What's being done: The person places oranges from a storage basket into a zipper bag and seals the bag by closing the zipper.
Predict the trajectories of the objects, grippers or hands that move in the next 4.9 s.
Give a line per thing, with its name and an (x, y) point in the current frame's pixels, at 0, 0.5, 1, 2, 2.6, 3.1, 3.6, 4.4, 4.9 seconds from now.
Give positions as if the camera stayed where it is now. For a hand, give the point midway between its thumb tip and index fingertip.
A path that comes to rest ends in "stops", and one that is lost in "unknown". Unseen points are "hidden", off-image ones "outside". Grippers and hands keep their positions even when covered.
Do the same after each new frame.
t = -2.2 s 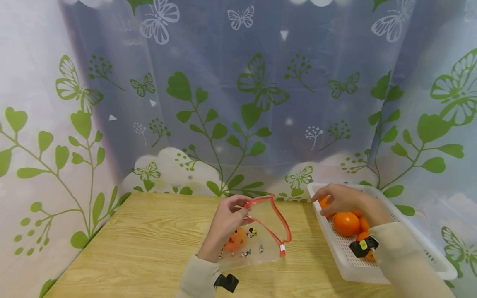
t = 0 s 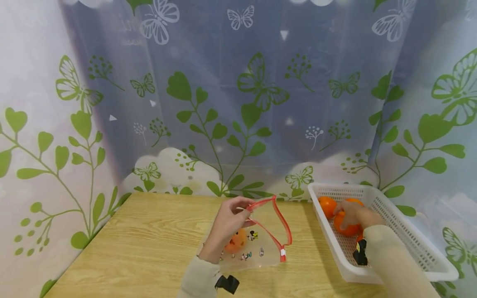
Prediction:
orange: (347, 224) (345, 225) (345, 226) (340, 213) (337, 206) (330, 203) (322, 201) (307, 205) (303, 206)
right hand: (334, 218) (334, 219) (333, 219) (329, 208) (327, 202) (319, 200) (311, 200) (298, 203) (293, 205)

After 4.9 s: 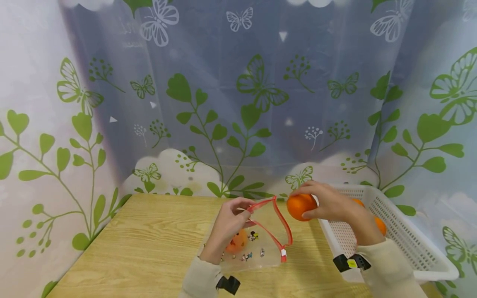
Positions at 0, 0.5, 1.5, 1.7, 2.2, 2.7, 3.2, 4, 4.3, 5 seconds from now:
orange: (302, 206) (297, 209) (285, 221) (283, 222) (280, 227) (279, 229) (255, 243) (236, 245) stops
right hand: (293, 205) (289, 208) (278, 218) (276, 220) (273, 224) (272, 225) (274, 222) (293, 209) (307, 208) (333, 215)

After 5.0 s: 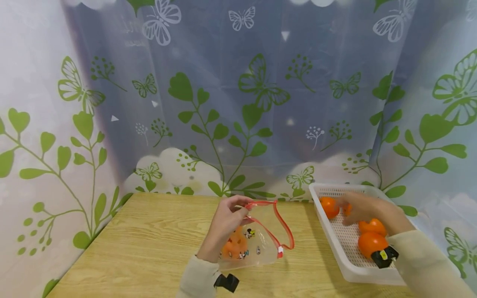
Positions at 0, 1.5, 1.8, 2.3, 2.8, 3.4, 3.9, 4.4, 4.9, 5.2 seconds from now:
orange: (373, 245) (373, 247) (373, 246) (372, 245) (370, 240) (356, 222) (343, 216) (327, 217) (314, 222) (310, 224)
right hand: (334, 215) (359, 232) (360, 233) (357, 234) (354, 229) (343, 216) (332, 211) (315, 212) (306, 216) (302, 218)

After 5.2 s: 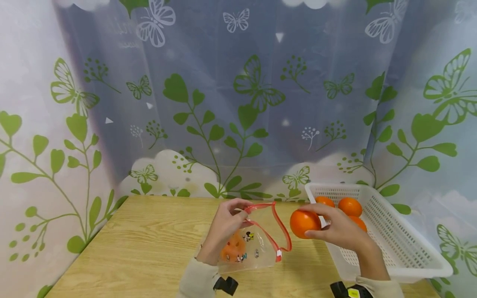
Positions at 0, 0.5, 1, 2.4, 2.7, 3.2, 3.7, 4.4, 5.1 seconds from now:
orange: (306, 223) (298, 222) (294, 223) (280, 234) (280, 236) (280, 237) (256, 244) stops
right hand: (298, 218) (292, 218) (287, 218) (274, 228) (273, 231) (274, 233) (275, 232) (280, 230) (282, 229)

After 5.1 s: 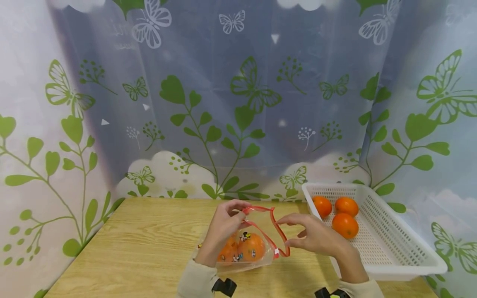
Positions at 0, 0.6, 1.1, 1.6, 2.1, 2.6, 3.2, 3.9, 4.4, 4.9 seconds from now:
right hand: (279, 229) (284, 221) (293, 218) (314, 214) (325, 213) (330, 213) (333, 214) stops

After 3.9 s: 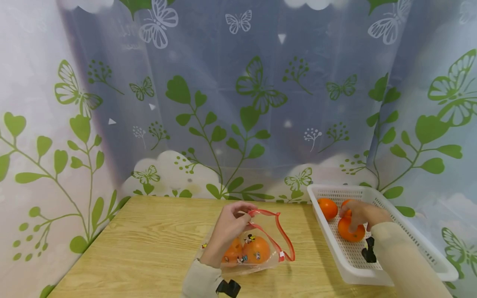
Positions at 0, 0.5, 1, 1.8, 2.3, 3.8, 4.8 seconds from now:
orange: (351, 229) (350, 230) (350, 229) (345, 220) (342, 211) (321, 203) (309, 208)
right hand: (340, 219) (339, 220) (338, 220) (335, 211) (331, 205) (311, 200) (301, 205)

